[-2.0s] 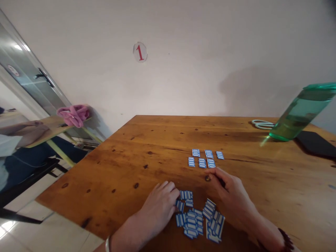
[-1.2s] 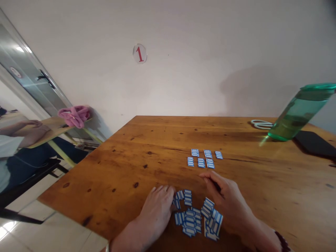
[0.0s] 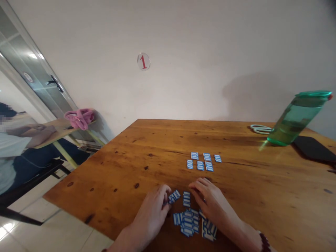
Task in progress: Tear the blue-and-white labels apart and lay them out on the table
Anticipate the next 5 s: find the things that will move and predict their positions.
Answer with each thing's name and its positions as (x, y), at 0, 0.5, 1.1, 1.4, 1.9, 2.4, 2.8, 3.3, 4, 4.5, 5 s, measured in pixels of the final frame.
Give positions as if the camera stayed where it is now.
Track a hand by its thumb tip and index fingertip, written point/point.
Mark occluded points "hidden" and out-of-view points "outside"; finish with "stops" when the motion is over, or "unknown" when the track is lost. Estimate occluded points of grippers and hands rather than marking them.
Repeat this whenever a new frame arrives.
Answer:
small stack of blue-and-white labels: (169, 201) (176, 158) (175, 161) (180, 164) (185, 169) (191, 175) (194, 174) (194, 175) (194, 175) (195, 176) (177, 160)
blue-and-white label strip: (175, 196) (175, 196) (168, 198) (181, 175) (193, 164) (188, 166) hidden hidden hidden hidden hidden
left hand: (166, 204)/(171, 201) (177, 156)/(177, 157) (168, 155)/(175, 160) (183, 166)/(180, 163) (185, 169)/(186, 169) (194, 173)/(194, 173) (195, 172)/(198, 171) (194, 173)/(199, 172) (195, 174)/(196, 171) (198, 175)/(199, 175) (179, 160)/(178, 160)
right hand: (193, 189)/(188, 192) (181, 195)/(178, 196) (182, 201)/(172, 194) (188, 184)/(187, 183) (198, 172)/(199, 177) (192, 176)/(195, 184) (195, 174)/(199, 181) (195, 175)/(200, 182) (194, 175)/(198, 181) (195, 171)/(199, 178) (190, 208)/(186, 212)

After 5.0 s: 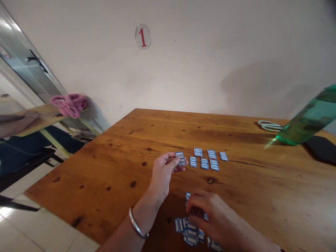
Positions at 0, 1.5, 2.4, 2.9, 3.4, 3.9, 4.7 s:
small stack of blue-and-white labels: (181, 159) (183, 162) (194, 171) (199, 172) (199, 172) (187, 163) (183, 160)
blue-and-white label strip: hidden (189, 204) (202, 171) (200, 171) hidden hidden hidden
left hand: (183, 158)/(181, 158) (185, 160)/(186, 158) (197, 170)/(198, 169) (201, 174)/(203, 172) (201, 173)/(206, 171) (191, 163)/(190, 163) (185, 160)/(184, 159)
right hand: (194, 212)/(189, 217) (188, 195)/(190, 210) (202, 172)/(204, 179) (199, 174)/(203, 181) (198, 174)/(203, 183) (195, 186)/(194, 190) (195, 207)/(191, 209)

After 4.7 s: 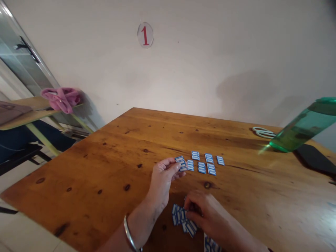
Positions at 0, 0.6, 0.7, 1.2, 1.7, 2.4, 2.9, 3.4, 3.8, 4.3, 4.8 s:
small stack of blue-and-white labels: (181, 164) (185, 167) (188, 171) (196, 177) (198, 177) (196, 177) (197, 179) (201, 179) stops
blue-and-white label strip: (185, 216) (194, 182) (197, 180) (199, 177) (199, 178) hidden hidden hidden hidden hidden hidden
left hand: (184, 164)/(182, 162) (190, 169)/(189, 168) (192, 172)/(192, 171) (199, 177)/(199, 175) (198, 178)/(197, 177) (198, 178)/(194, 180) (199, 179)/(196, 182) (203, 178)/(199, 181) (205, 179)/(200, 182) stops
right hand: (191, 213)/(187, 215) (197, 180)/(200, 190) (201, 177)/(203, 186) (201, 177)/(204, 186) (201, 177)/(205, 186) (198, 179)/(200, 182) (198, 179)/(200, 183) (203, 177)/(202, 179) (206, 178)/(206, 184) stops

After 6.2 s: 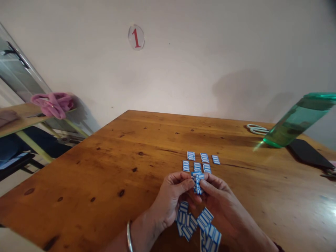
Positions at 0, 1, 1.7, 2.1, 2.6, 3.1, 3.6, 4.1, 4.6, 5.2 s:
small stack of blue-and-white labels: (197, 183) (197, 181) (196, 181) (196, 181) (195, 180) (172, 164) stops
blue-and-white label strip: hidden hidden hidden hidden hidden hidden hidden (180, 214) (179, 216) (185, 193)
left hand: (197, 180)/(193, 184) (197, 180)/(195, 184) (195, 179)/(194, 183) (196, 180)/(194, 185) (198, 182)/(197, 183) (173, 164)/(170, 165) stops
right hand: (200, 180)/(200, 185) (200, 180)/(201, 184) (197, 180)/(199, 184) (196, 180)/(198, 184) (197, 180)/(199, 185) (190, 210)/(181, 207) (187, 219)/(182, 215) (180, 216)/(176, 212) (181, 217)/(175, 215) (183, 192)/(182, 199)

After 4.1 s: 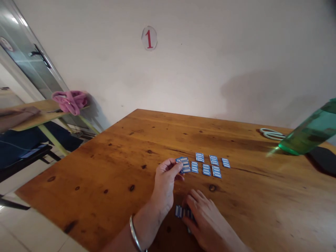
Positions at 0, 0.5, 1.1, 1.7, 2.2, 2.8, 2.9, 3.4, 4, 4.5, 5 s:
small stack of blue-and-white labels: (184, 165) (184, 166) (183, 165) (197, 178) (201, 181) (202, 181) (202, 182) (203, 181) (204, 181) (206, 183) (206, 184)
blue-and-white label strip: (188, 213) (186, 215) (195, 194) (206, 182) (205, 181) (205, 182) (205, 182) hidden hidden hidden hidden
left hand: (184, 164)/(182, 166) (185, 165)/(183, 166) (185, 164)/(182, 166) (199, 176)/(198, 176) (201, 179)/(202, 183) (204, 180)/(204, 183) (204, 180)/(204, 184) (205, 183)/(205, 183) (207, 182)/(203, 185) (204, 178)/(207, 182) (205, 180)/(205, 182)
right hand: (188, 216)/(183, 212) (189, 217)/(183, 215) (193, 192)/(192, 199) (208, 180)/(211, 186) (205, 180)/(210, 188) (205, 181)/(211, 191) (205, 182)/(211, 191) (205, 181)/(210, 191) (206, 182)/(205, 182) (210, 182)/(209, 183) (210, 182)/(209, 184)

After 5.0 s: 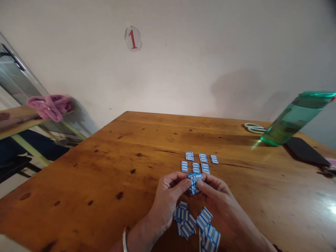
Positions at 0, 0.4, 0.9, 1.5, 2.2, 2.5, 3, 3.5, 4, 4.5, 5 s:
small stack of blue-and-white labels: (194, 183) (193, 185) (194, 184) (195, 189) (193, 185) (193, 184) (189, 188) (188, 189) (187, 187) (187, 187) (190, 186)
left hand: (192, 180)/(193, 182) (193, 181)/(192, 184) (194, 182)/(191, 185) (197, 188)/(193, 187) (196, 183)/(192, 183) (192, 186)/(192, 185) (177, 188)/(183, 183) (178, 189)/(183, 189) (179, 189)/(187, 191) (178, 190)/(186, 189) (186, 188)/(191, 189)
right hand: (197, 181)/(197, 183) (196, 182)/(197, 185) (196, 183)/(196, 184) (197, 186)/(197, 188) (195, 184)/(195, 188) (193, 182)/(195, 188) (196, 188)/(190, 191) (196, 189)/(189, 191) (195, 188)/(189, 191) (194, 187)/(189, 191) (192, 188)/(191, 191)

